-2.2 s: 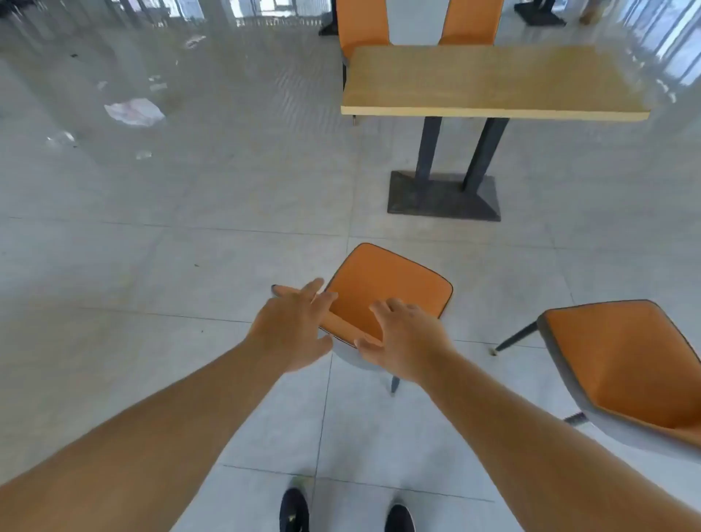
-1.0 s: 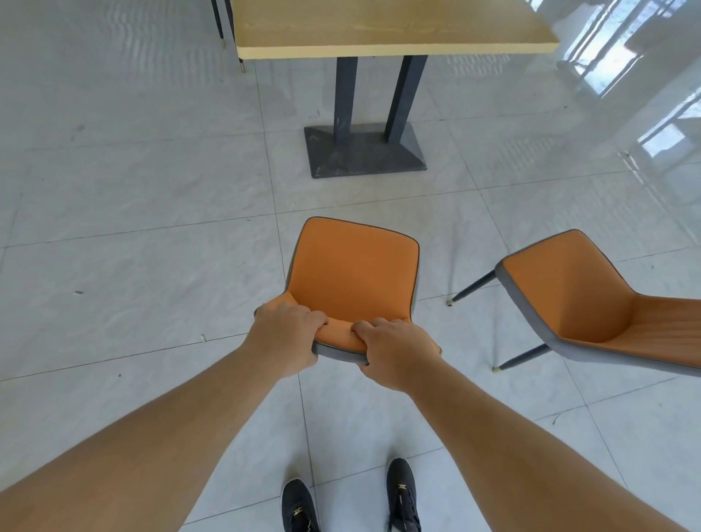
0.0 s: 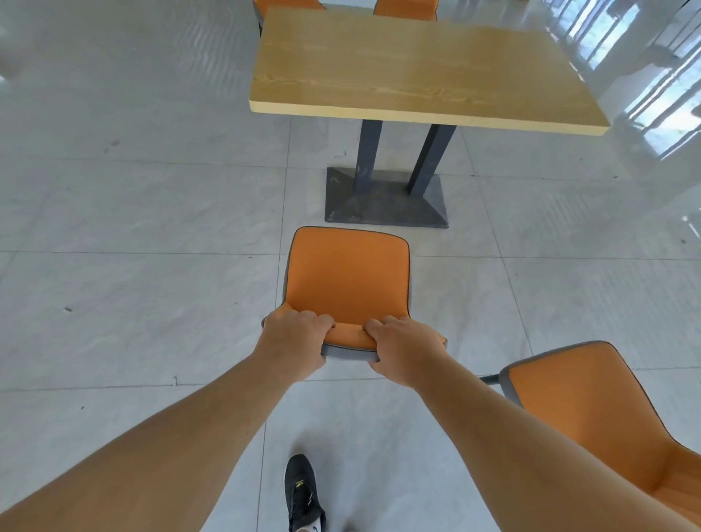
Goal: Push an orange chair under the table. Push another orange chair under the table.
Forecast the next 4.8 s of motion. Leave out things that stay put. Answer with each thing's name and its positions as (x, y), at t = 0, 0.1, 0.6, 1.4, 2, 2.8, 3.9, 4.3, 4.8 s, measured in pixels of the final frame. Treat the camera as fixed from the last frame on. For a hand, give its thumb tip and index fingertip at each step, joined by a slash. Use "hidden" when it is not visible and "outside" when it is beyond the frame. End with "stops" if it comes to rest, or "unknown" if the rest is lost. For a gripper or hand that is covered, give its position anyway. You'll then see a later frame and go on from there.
orange chair with grey back: (348, 296) (347, 283) (353, 236) (360, 200) (357, 195) (372, 207) stops
left hand: (325, 347)/(327, 328) (324, 326)/(328, 308) (340, 255)/(342, 238) (353, 197)/(356, 183) (347, 182)/(351, 171) (379, 214)/(373, 176) outside outside outside
right hand: (367, 350)/(371, 334) (366, 330)/(371, 315) (374, 258)/(379, 247) (384, 201)/(388, 190) (378, 191)/(384, 179) (409, 213)/(425, 189) outside outside outside

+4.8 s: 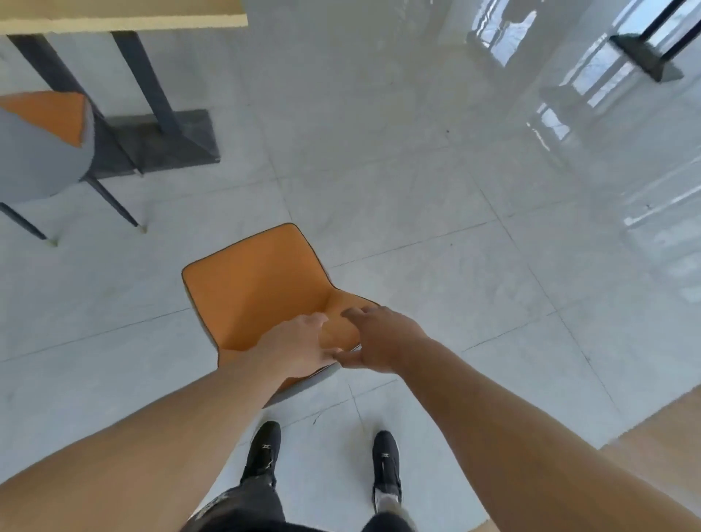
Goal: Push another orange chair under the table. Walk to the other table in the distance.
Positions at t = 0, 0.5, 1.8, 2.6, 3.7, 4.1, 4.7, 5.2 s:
orange chair with grey back: (42, 143) (42, 143) (42, 143) (42, 143) (42, 143) outside outside hidden
orange chair with grey back: (274, 307) (279, 312) (209, 208) (173, 149) (157, 104) (155, 105) (148, 91) (148, 91)
left hand: (341, 348)/(324, 315) (320, 375)/(310, 354) (186, 218)/(189, 203) (128, 133)/(136, 124) (82, 88)/(76, 81) outside outside outside
right hand: (332, 353)/(344, 314) (356, 350)/(340, 334) (237, 203)/(228, 197) (181, 128)/(176, 126) (122, 82)/(127, 75) (92, 92)/(92, 85) outside outside

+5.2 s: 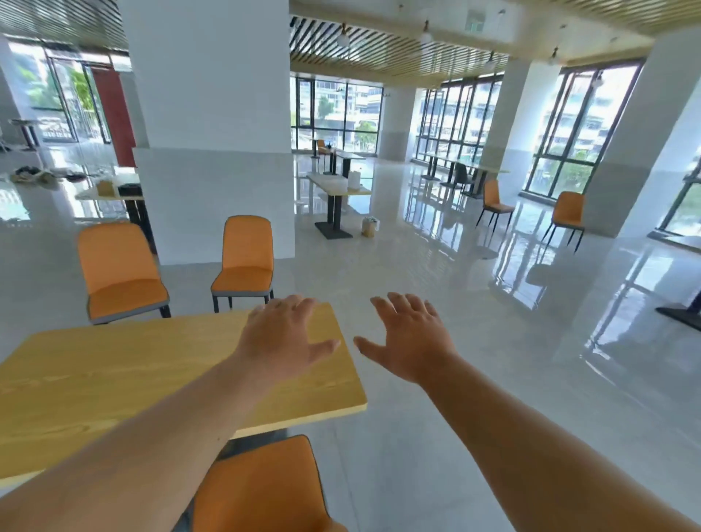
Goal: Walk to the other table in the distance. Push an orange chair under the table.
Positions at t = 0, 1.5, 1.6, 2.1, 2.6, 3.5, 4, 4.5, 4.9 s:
left hand: (339, 337)/(314, 298) (422, 217)/(402, 208) (413, 211)/(393, 203) (363, 198)/(346, 193) (341, 191)/(328, 188) (278, 182)/(266, 181) (257, 188)/(244, 188) (234, 198)/(225, 202) (236, 202)/(232, 207)
right hand: (355, 337)/(374, 294) (430, 216)/(429, 206) (421, 208)/(418, 199) (372, 194)/(369, 187) (345, 189)/(342, 185) (281, 174)/(279, 173) (261, 184)/(253, 182) (236, 193)/(225, 194) (231, 202)/(222, 206)

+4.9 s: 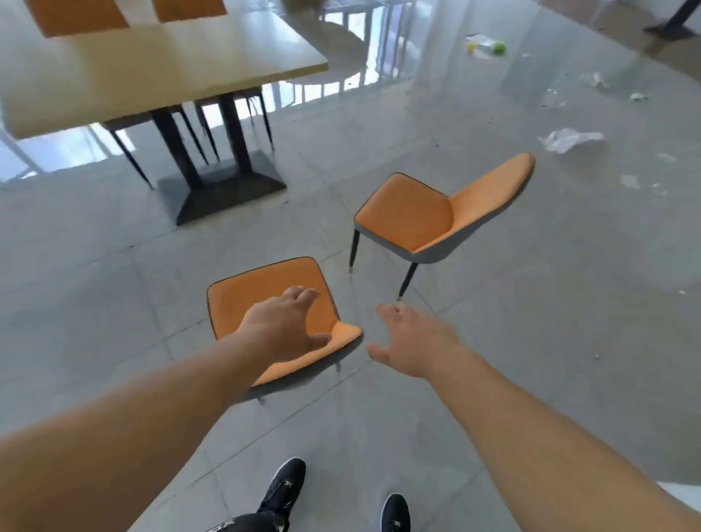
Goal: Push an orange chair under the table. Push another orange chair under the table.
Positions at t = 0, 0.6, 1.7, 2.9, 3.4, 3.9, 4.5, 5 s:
orange chair with grey back: (279, 324) (279, 324) (241, 266) (198, 189) (192, 177) (190, 174) (212, 180) (212, 180)
left hand: (336, 334)/(319, 284) (296, 383)/(263, 342) (226, 281)/(229, 269) (169, 168)/(175, 162) (162, 149)/(168, 144) (178, 147)/(162, 135) (279, 123)/(264, 97) (478, 164)/(466, 134)
right hand: (367, 340)/(379, 302) (317, 385)/(305, 346) (270, 254)/(266, 252) (208, 152)/(207, 152) (199, 137)/(198, 137) (195, 144)/(192, 125) (294, 126)/(305, 103) (500, 160)/(512, 133)

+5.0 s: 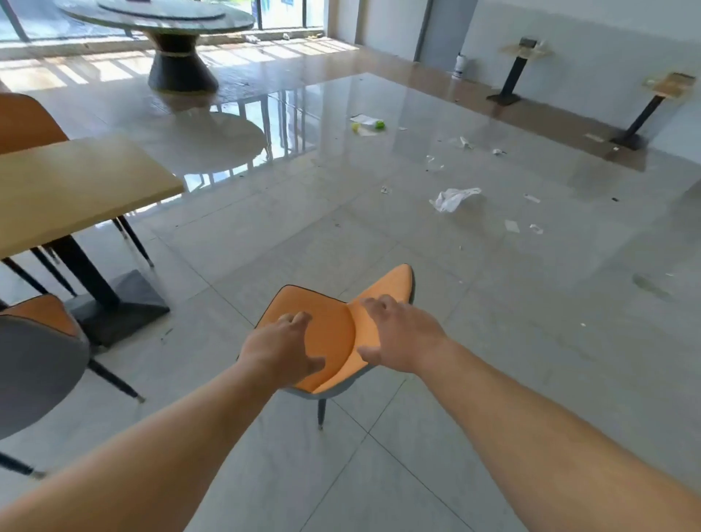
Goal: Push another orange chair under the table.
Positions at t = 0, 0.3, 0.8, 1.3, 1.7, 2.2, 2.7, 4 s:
orange chair with grey back: (334, 335) (334, 335) (334, 335) (343, 315) (347, 316) (322, 309) (260, 296) (115, 243)
left hand: (329, 355)/(311, 307) (408, 336)/(389, 298) (413, 311)/(392, 292) (409, 294)/(377, 293) (402, 325)/(386, 315) (362, 320)/(352, 313) (283, 315)/(278, 306) (117, 266)/(117, 261)
right hand: (355, 345)/(366, 298) (421, 321)/(424, 284) (415, 302)/(408, 278) (411, 296)/(389, 277) (409, 295)/(396, 296) (375, 289)/(366, 291) (309, 283)/(300, 284) (155, 247)/(152, 243)

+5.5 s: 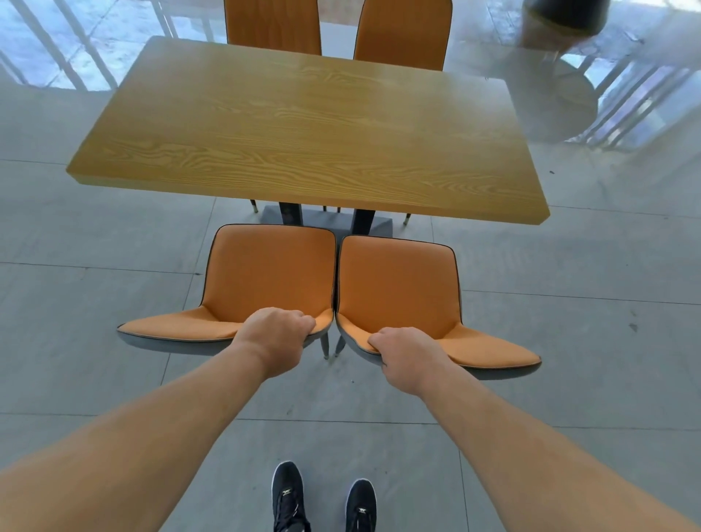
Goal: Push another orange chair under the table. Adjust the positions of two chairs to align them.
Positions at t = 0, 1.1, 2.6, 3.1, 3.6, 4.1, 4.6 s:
orange chair with grey back: (254, 294) (223, 286) hidden hidden hidden hidden hidden
orange chair with grey back: (407, 305) (387, 287) hidden hidden hidden hidden hidden
left hand: (301, 329)/(306, 336) (255, 282)/(229, 251) outside outside outside outside outside
right hand: (385, 352)/(378, 357) (250, 277)/(279, 253) outside outside outside outside outside

